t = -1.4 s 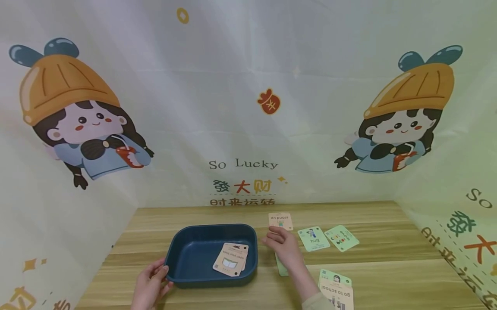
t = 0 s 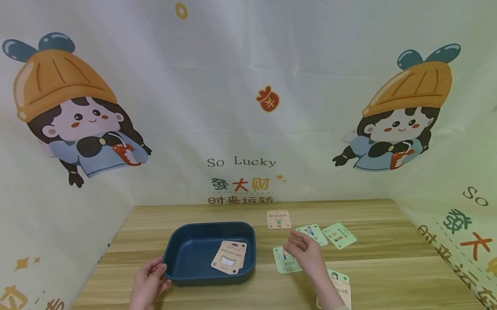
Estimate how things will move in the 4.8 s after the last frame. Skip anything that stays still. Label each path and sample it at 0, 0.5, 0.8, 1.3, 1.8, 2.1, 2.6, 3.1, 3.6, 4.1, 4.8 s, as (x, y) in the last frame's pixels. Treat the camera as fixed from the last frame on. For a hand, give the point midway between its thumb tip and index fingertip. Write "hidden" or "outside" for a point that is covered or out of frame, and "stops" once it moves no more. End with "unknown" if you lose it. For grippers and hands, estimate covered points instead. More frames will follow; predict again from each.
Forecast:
peach "go to school" flashcard: (340, 294) (340, 294) (340, 294) (340, 294) (327, 294) (328, 292) (331, 292) (331, 294) (332, 294) (334, 293) (339, 292)
right hand: (279, 231) (286, 237) (294, 243) (307, 254) (314, 268) (317, 272) (321, 278) (322, 280) (323, 282) (327, 282) (338, 279)

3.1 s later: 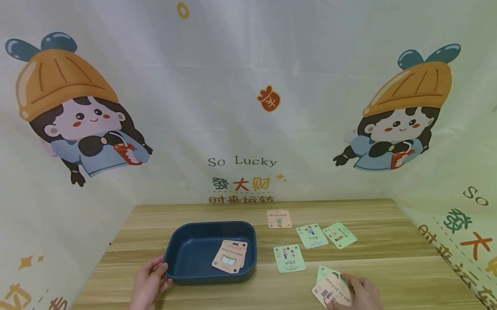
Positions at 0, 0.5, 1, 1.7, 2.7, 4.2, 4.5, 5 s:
peach "go to school" flashcard: (332, 292) (332, 292) (335, 291) (340, 291) (342, 282) (323, 248) (320, 244) (316, 236)
right hand: (323, 279) (323, 281) (327, 281) (338, 278) (343, 271) (325, 241) (321, 236) (316, 229)

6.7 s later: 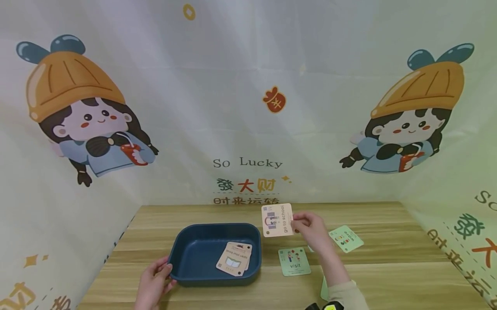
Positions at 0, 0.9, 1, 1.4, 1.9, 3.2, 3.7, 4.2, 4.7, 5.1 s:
peach "go to school" flashcard: (278, 220) (254, 222) (251, 223) (240, 230) (234, 234) (235, 262) stops
right hand: (282, 216) (261, 216) (259, 217) (248, 222) (243, 225) (255, 226) (261, 230) (267, 236) (273, 239) (281, 242)

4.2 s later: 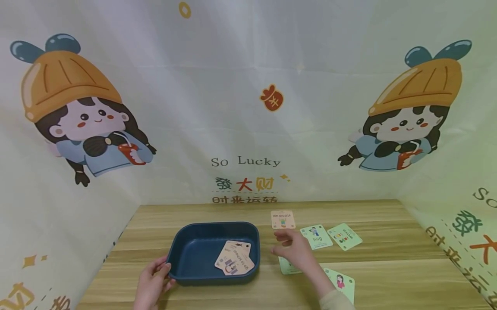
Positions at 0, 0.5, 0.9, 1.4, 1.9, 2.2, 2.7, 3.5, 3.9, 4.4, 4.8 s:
right hand: (265, 234) (272, 238) (279, 241) (293, 245) (302, 248) (307, 250) (315, 256) (324, 272) (326, 276) (330, 280) (333, 279)

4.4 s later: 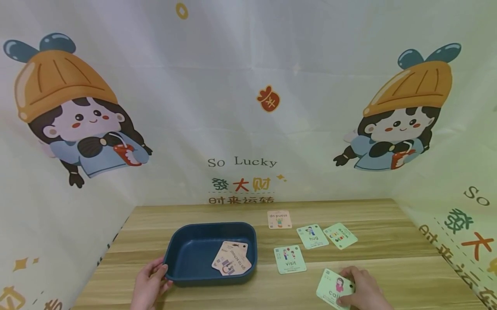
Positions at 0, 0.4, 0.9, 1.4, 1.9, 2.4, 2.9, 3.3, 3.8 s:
green "call" flashcard: (335, 289) (336, 291) (336, 290) (332, 284) (328, 273) (325, 260) (322, 246) (314, 235) (307, 225)
right hand: (326, 279) (329, 278) (333, 274) (333, 271) (330, 266) (326, 258) (323, 245) (317, 234) (310, 225)

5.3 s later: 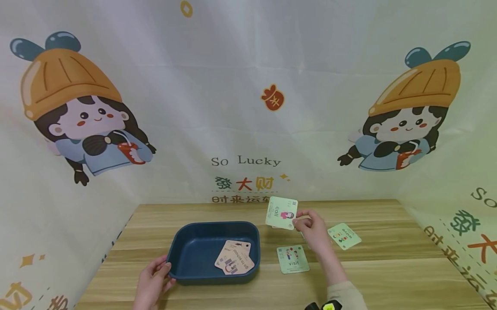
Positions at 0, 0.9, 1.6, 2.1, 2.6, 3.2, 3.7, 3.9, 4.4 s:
green "call" flashcard: (281, 213) (251, 219) (239, 229) (234, 233) (232, 234) (234, 252) (232, 262) stops
right hand: (285, 213) (259, 217) (247, 225) (243, 227) (241, 227) (243, 224) (248, 222) (250, 222) (255, 224)

